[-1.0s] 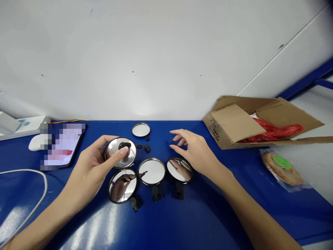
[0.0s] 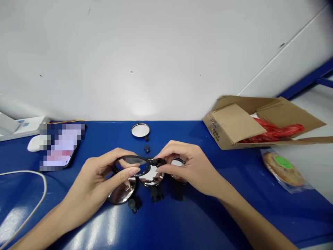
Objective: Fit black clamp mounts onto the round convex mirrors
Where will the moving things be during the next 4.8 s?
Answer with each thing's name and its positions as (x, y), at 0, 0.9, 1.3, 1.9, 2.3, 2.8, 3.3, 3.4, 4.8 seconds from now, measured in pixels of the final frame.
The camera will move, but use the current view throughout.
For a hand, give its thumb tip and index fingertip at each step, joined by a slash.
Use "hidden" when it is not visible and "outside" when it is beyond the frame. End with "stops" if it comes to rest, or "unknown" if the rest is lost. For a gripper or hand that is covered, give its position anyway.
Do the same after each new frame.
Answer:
round convex mirror: (133, 166) (131, 164) (132, 166) (122, 185) (122, 185) (118, 190) stops
round convex mirror: (140, 130) (140, 130) (140, 130) (140, 130) (140, 130) (140, 130) (140, 130) (140, 130) (121, 144)
black clamp mount: (160, 162) (158, 164) (153, 173) (135, 198) (135, 200) stops
black clamp mount: (147, 149) (147, 149) (147, 149) (147, 149) (147, 149) hidden hidden hidden (171, 143)
left hand: (140, 165)/(139, 165) (138, 164)/(137, 145) (140, 182)/(140, 145) (116, 208)/(134, 170) (119, 211)/(135, 172) (132, 157)/(140, 139) (129, 154)/(137, 139) (130, 154)/(139, 137) (128, 146)/(125, 144)
right hand: (155, 169)/(154, 162) (152, 171)/(148, 162) (150, 178)/(147, 171) (159, 161)/(157, 163) (162, 158)/(161, 164) (150, 161)/(141, 152) (168, 150)/(158, 150) (169, 150)/(159, 148) (164, 146)/(169, 146)

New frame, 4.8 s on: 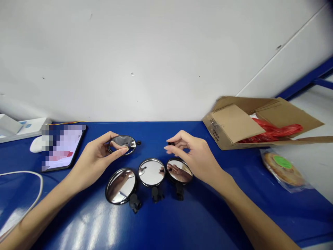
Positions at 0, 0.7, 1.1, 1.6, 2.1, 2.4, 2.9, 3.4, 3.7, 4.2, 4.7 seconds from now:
round convex mirror: (123, 144) (134, 163) (136, 168) (137, 161) (136, 159) (135, 159) (136, 160) (136, 162) (136, 161) (151, 163) (151, 167)
black clamp mount: (171, 144) (162, 163) (163, 167) (159, 169) (158, 167) (157, 166) (159, 167) (158, 169) (155, 165) (158, 180) (156, 185)
left hand: (129, 147)/(126, 145) (143, 166)/(138, 163) (146, 176)/(140, 167) (139, 159)/(137, 139) (140, 157)/(137, 139) (140, 155)/(136, 140) (141, 157)/(137, 141) (139, 158)/(136, 142) (135, 158)/(137, 141) (125, 143)/(129, 136) (125, 145)/(128, 139)
right hand: (165, 146)/(170, 146) (155, 168)/(156, 160) (154, 176)/(155, 166) (152, 176)/(153, 166) (153, 169)/(153, 165) (154, 169)/(153, 163) (154, 170)/(153, 164) (153, 173)/(153, 166) (157, 172)/(152, 169) (157, 177)/(155, 176) (152, 186)/(153, 183)

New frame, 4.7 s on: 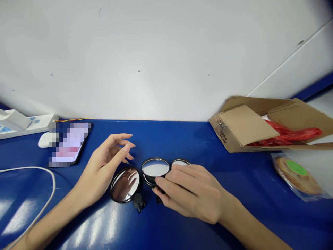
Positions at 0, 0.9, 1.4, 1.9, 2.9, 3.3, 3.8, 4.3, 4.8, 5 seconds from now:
round convex mirror: (181, 165) (181, 165) (181, 165) (181, 165) (181, 165) (181, 165) (185, 173) (181, 141) (143, 167) (135, 158)
black clamp mount: hidden hidden hidden (185, 191) (185, 191) (185, 191) (187, 192) (187, 162) (150, 194) (153, 179)
left hand: (130, 143)/(132, 137) (134, 146)/(134, 140) (135, 150)/(135, 143) (136, 154)/(137, 147) (138, 159)/(140, 150) (138, 159)/(141, 150) (138, 159)/(141, 150) (134, 159)/(140, 162) (140, 172)/(141, 189) (141, 170)/(137, 182)
right hand: (156, 187)/(157, 184) (157, 199)/(159, 191) (178, 166)/(173, 175) (181, 142)/(177, 154) (188, 218)/(180, 195) (184, 206)/(179, 194) (185, 201)/(181, 192) (186, 154)/(175, 156) (153, 201)/(140, 203) (159, 189)/(144, 186)

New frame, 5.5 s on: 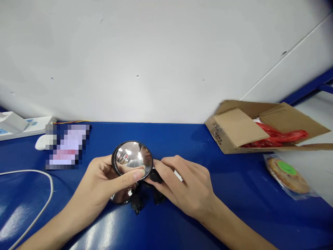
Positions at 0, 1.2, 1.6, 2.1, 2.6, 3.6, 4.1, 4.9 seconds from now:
round convex mirror: (133, 161) (119, 139) (130, 140) (135, 136) (135, 134) (132, 138) stops
round convex mirror: (178, 174) (178, 174) (178, 174) (178, 174) (178, 174) (182, 174) (123, 156) (117, 142)
black clamp mount: (156, 176) (172, 146) (167, 147) (163, 148) (151, 150) stops
black clamp mount: (182, 194) (182, 194) (182, 194) (182, 194) (182, 194) hidden hidden (164, 143)
left hand: (140, 171)/(134, 182) (128, 140)/(117, 129) (133, 140)/(126, 133) (125, 152)/(138, 140) (128, 151)/(140, 137) (127, 153)/(139, 138) (127, 152)/(124, 154) (123, 137)/(125, 140)
right hand: (149, 175)/(154, 167) (168, 146)/(161, 141) (164, 149)/(160, 144) (162, 149)/(158, 145) (152, 150)/(148, 151) (178, 177)/(174, 159) (126, 165)/(117, 150) (152, 146)/(153, 149)

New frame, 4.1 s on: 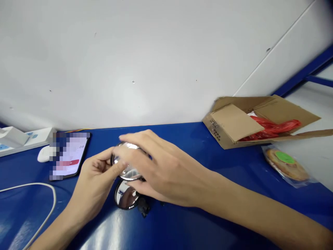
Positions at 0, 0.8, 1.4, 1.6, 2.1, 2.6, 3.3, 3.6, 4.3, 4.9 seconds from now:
round convex mirror: (127, 161) (119, 148) (128, 149) (130, 147) (133, 138) (151, 135) stops
round convex mirror: hidden (180, 177) (180, 177) (180, 177) (180, 177) (180, 177) (180, 177) (180, 177) (166, 150) (120, 152)
black clamp mount: hidden (164, 145) (156, 155) stops
black clamp mount: hidden (185, 197) (185, 197) (185, 197) (185, 197) (185, 197) (185, 197) (185, 197) (171, 171) (137, 155)
left hand: (130, 157)/(128, 159) (125, 142)/(127, 145) (132, 148)/(131, 145) (133, 148)/(129, 144) (130, 146)/(126, 144) (136, 155)/(137, 156) (138, 156)/(141, 157) (136, 155)/(140, 157) (137, 158)/(141, 151) (131, 150)/(126, 152)
right hand: (130, 169)/(121, 156) (154, 148)/(155, 152) (150, 150)/(154, 153) (141, 163)/(148, 160) (142, 151)/(146, 152) (151, 145)/(157, 148) (156, 143)/(163, 149) (175, 168)/(172, 155) (166, 177)/(157, 139) (135, 159)/(143, 162)

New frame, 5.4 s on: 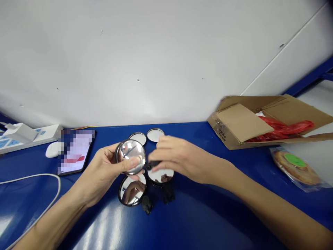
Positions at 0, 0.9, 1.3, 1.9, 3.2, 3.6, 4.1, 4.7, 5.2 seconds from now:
round convex mirror: (132, 189) (132, 189) (132, 189) (132, 189) (138, 187) (139, 183) (140, 195) (131, 179) (132, 170)
round convex mirror: (131, 156) (126, 146) (133, 147) (175, 136) stops
black clamp mount: (146, 203) (146, 203) (146, 203) (146, 203) (160, 196) (163, 185) (171, 164) (177, 147) (164, 153)
black clamp mount: (155, 164) (162, 149) (162, 150) stops
left hand: (141, 157)/(137, 158) (133, 143)/(134, 143) (139, 149)/(141, 145) (135, 147)/(133, 143) (134, 204)/(147, 157) (137, 181)/(156, 163) (148, 198)/(162, 187) (142, 174)/(152, 156) (142, 167)/(151, 155)
right hand: (152, 166)/(148, 171) (166, 148)/(161, 148) (152, 155)/(150, 151) (176, 138)/(179, 142) (166, 195)/(155, 179) (161, 191)/(162, 181) (155, 207)/(162, 203) (174, 149)/(172, 148) (169, 153)/(167, 153)

